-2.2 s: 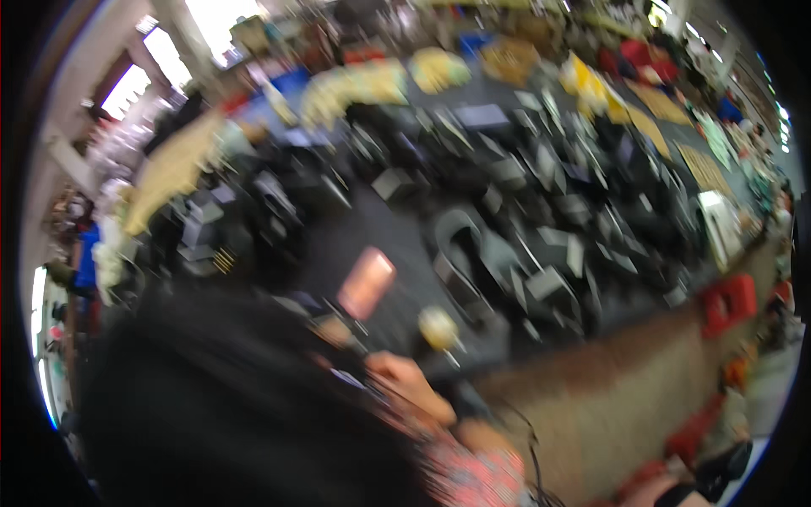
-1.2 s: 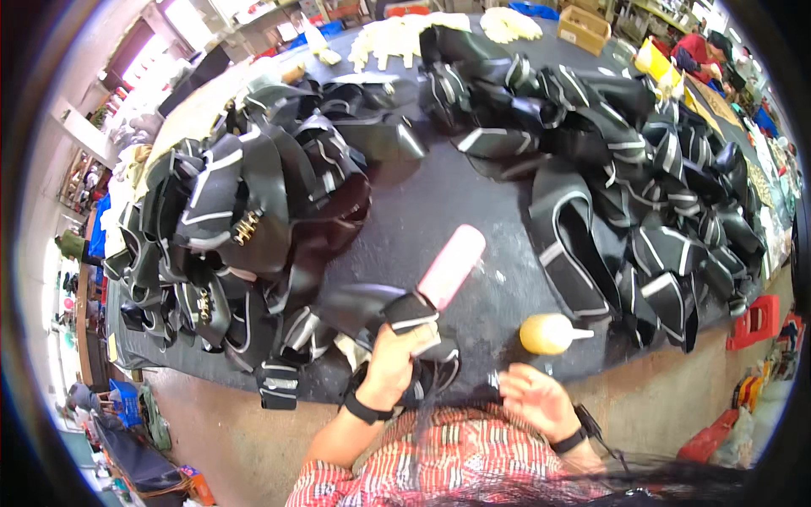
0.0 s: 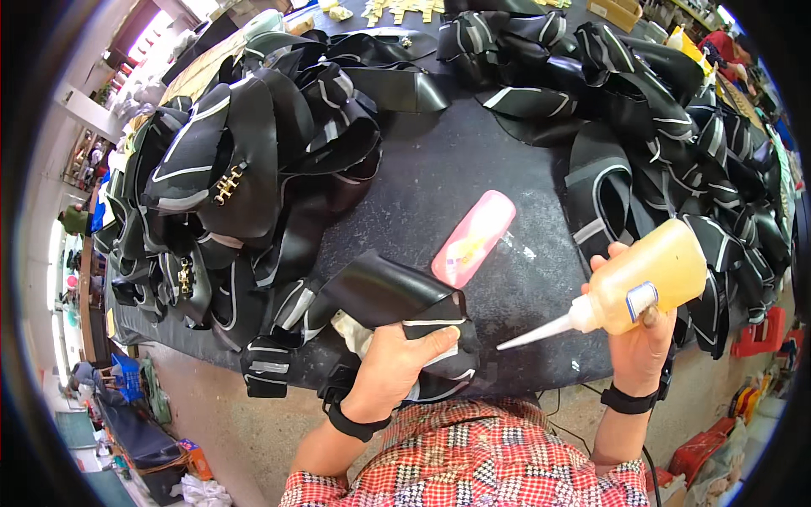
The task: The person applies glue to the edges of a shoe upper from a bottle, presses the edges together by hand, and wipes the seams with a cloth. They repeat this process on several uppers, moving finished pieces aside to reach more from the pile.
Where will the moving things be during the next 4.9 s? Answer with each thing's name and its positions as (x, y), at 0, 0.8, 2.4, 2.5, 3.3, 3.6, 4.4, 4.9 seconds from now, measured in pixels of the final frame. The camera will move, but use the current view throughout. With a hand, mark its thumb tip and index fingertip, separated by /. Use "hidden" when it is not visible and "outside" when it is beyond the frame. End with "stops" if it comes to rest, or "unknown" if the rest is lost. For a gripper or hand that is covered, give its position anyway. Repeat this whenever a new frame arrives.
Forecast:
yellow glue bottle: (640, 281) (626, 287) (625, 288) (628, 287) (632, 269) (614, 273) (603, 274) (616, 273)
right hand: (649, 310)/(628, 247) (633, 308)/(624, 255) (633, 305)/(624, 251) (635, 305)/(626, 251) (649, 281)/(625, 238) (628, 285)/(608, 247) (616, 281)/(594, 247) (629, 282)/(609, 249)

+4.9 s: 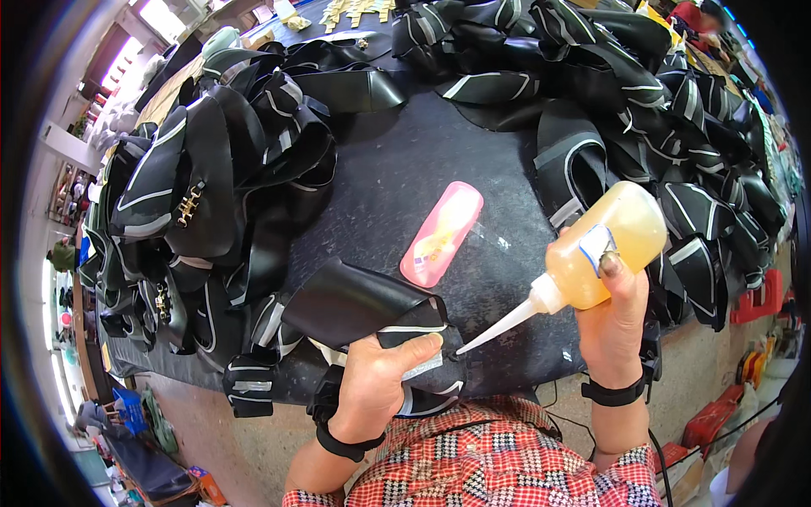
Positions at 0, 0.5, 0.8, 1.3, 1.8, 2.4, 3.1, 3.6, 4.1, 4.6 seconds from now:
yellow glue bottle: (602, 248) (636, 242) (604, 246) (580, 267) (578, 252) (592, 260) (539, 304) (634, 261) (542, 295) (542, 295)
black leather shoe upper: (374, 317) (373, 314) (380, 316) (378, 319) (379, 320) (383, 313) (371, 304) (377, 319) (367, 333) (384, 345)
left hand: (435, 341)/(427, 314) (434, 339)/(428, 315) (438, 337)/(439, 320) (436, 339)/(433, 320) (439, 342)/(443, 334) (432, 343)/(443, 330) (435, 328)/(425, 307) (425, 368)/(434, 355) (377, 348)/(392, 346) (404, 349)/(433, 354)
right hand: (618, 257)/(593, 225) (656, 250)/(622, 216) (621, 246)/(595, 228) (594, 265)/(566, 249) (592, 251)/(569, 237) (599, 272)/(580, 246) (562, 301)/(530, 298) (648, 267)/(614, 250) (583, 328)/(528, 348) (560, 409)/(548, 401)

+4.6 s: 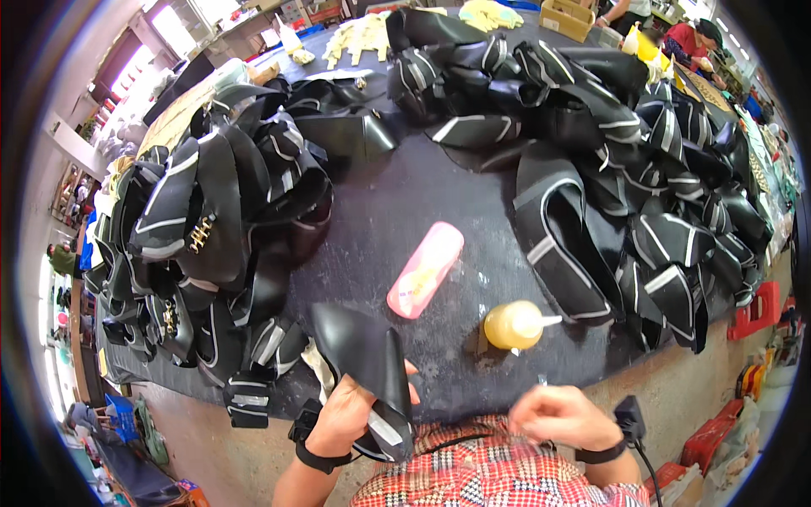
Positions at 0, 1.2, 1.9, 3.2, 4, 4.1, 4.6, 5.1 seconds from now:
black leather shoe upper: (365, 365) (390, 383) (694, 290) (570, 225) stops
black leather shoe upper: (285, 247) (285, 247) (285, 247) (285, 247) (285, 247) (285, 247) (277, 251) (359, 306)
left hand: (382, 369)/(409, 375) (347, 385)/(374, 384) (523, 75)/(564, 122) (379, 354)/(394, 352) (265, 309)/(249, 288) (272, 301)/(247, 280) (267, 303)/(261, 298) (375, 344)/(385, 335)
right hand: (527, 427)/(517, 420) (385, 425)/(377, 411) (746, 174)/(731, 150) (684, 228)/(681, 214) (474, 443)/(465, 440) (477, 440)/(463, 439) (461, 430)/(461, 427) (414, 401)/(404, 359)

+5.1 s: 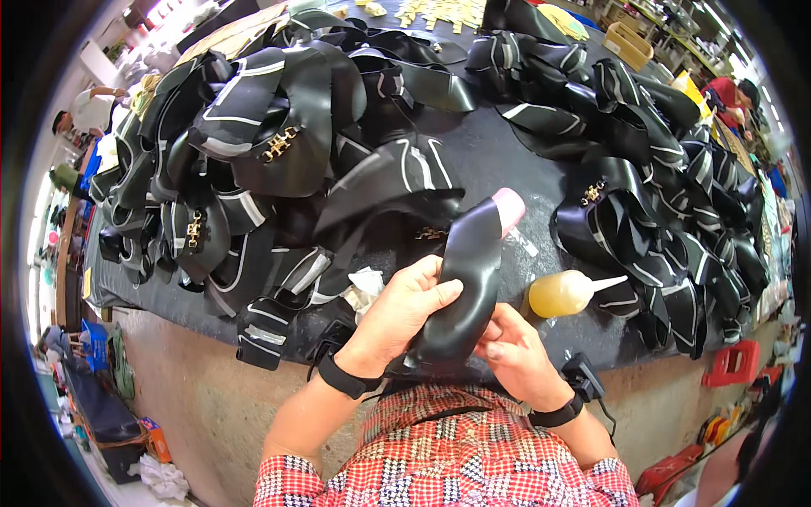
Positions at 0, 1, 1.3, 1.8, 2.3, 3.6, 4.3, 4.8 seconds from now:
black leather shoe upper: (437, 247) (430, 228) (438, 222) (434, 222) (436, 226) (445, 236) (442, 236) (411, 238)
left hand: (463, 282)/(468, 277) (446, 337)/(446, 306) (468, 343)/(474, 313) (468, 348)/(471, 319) (478, 334)/(474, 295) (487, 338)/(482, 317) (464, 326)/(464, 313) (459, 326)/(458, 310)
right hand: (484, 348)/(475, 307) (497, 334)/(507, 325) (489, 343)/(494, 310) (488, 331)/(499, 321) (488, 325)/(488, 319) (499, 315)/(494, 312) (485, 328)/(479, 322) (498, 360)/(484, 347)

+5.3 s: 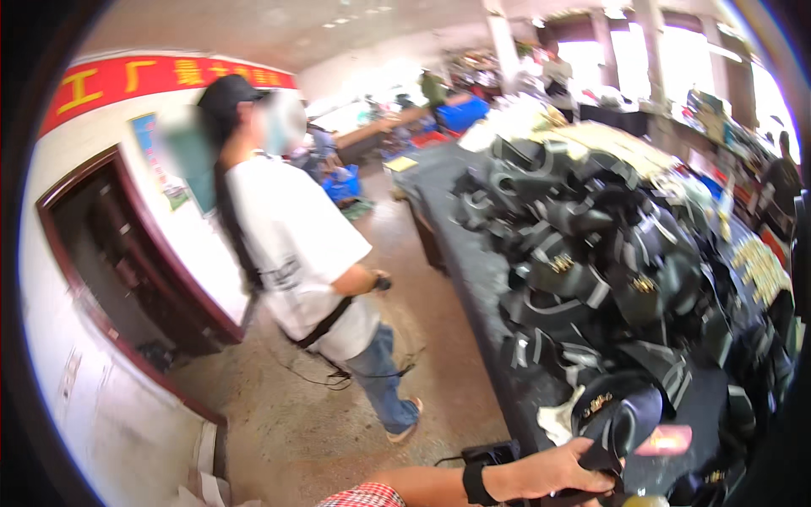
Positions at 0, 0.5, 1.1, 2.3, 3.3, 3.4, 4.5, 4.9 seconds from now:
yellow glue bottle: (646, 501) (646, 501) (646, 501) (703, 477) (649, 491) (650, 489) (663, 474) (663, 474)
black leather shoe upper: (623, 406) (577, 403) (596, 389) (607, 402) (614, 394) (613, 392) (608, 388) (603, 401)
left hand: (608, 484)/(618, 466) (555, 468)/(565, 457) (578, 437)/(582, 434) (602, 443)/(599, 438) (610, 429)/(614, 430) (612, 431)/(614, 431) (584, 434)/(582, 425) (584, 440)/(578, 435)
right hand: outside/(563, 506) outside outside outside/(698, 468) (657, 503)/(652, 485) (657, 503)/(653, 483) (594, 444)/(593, 439) (584, 462)/(582, 456)

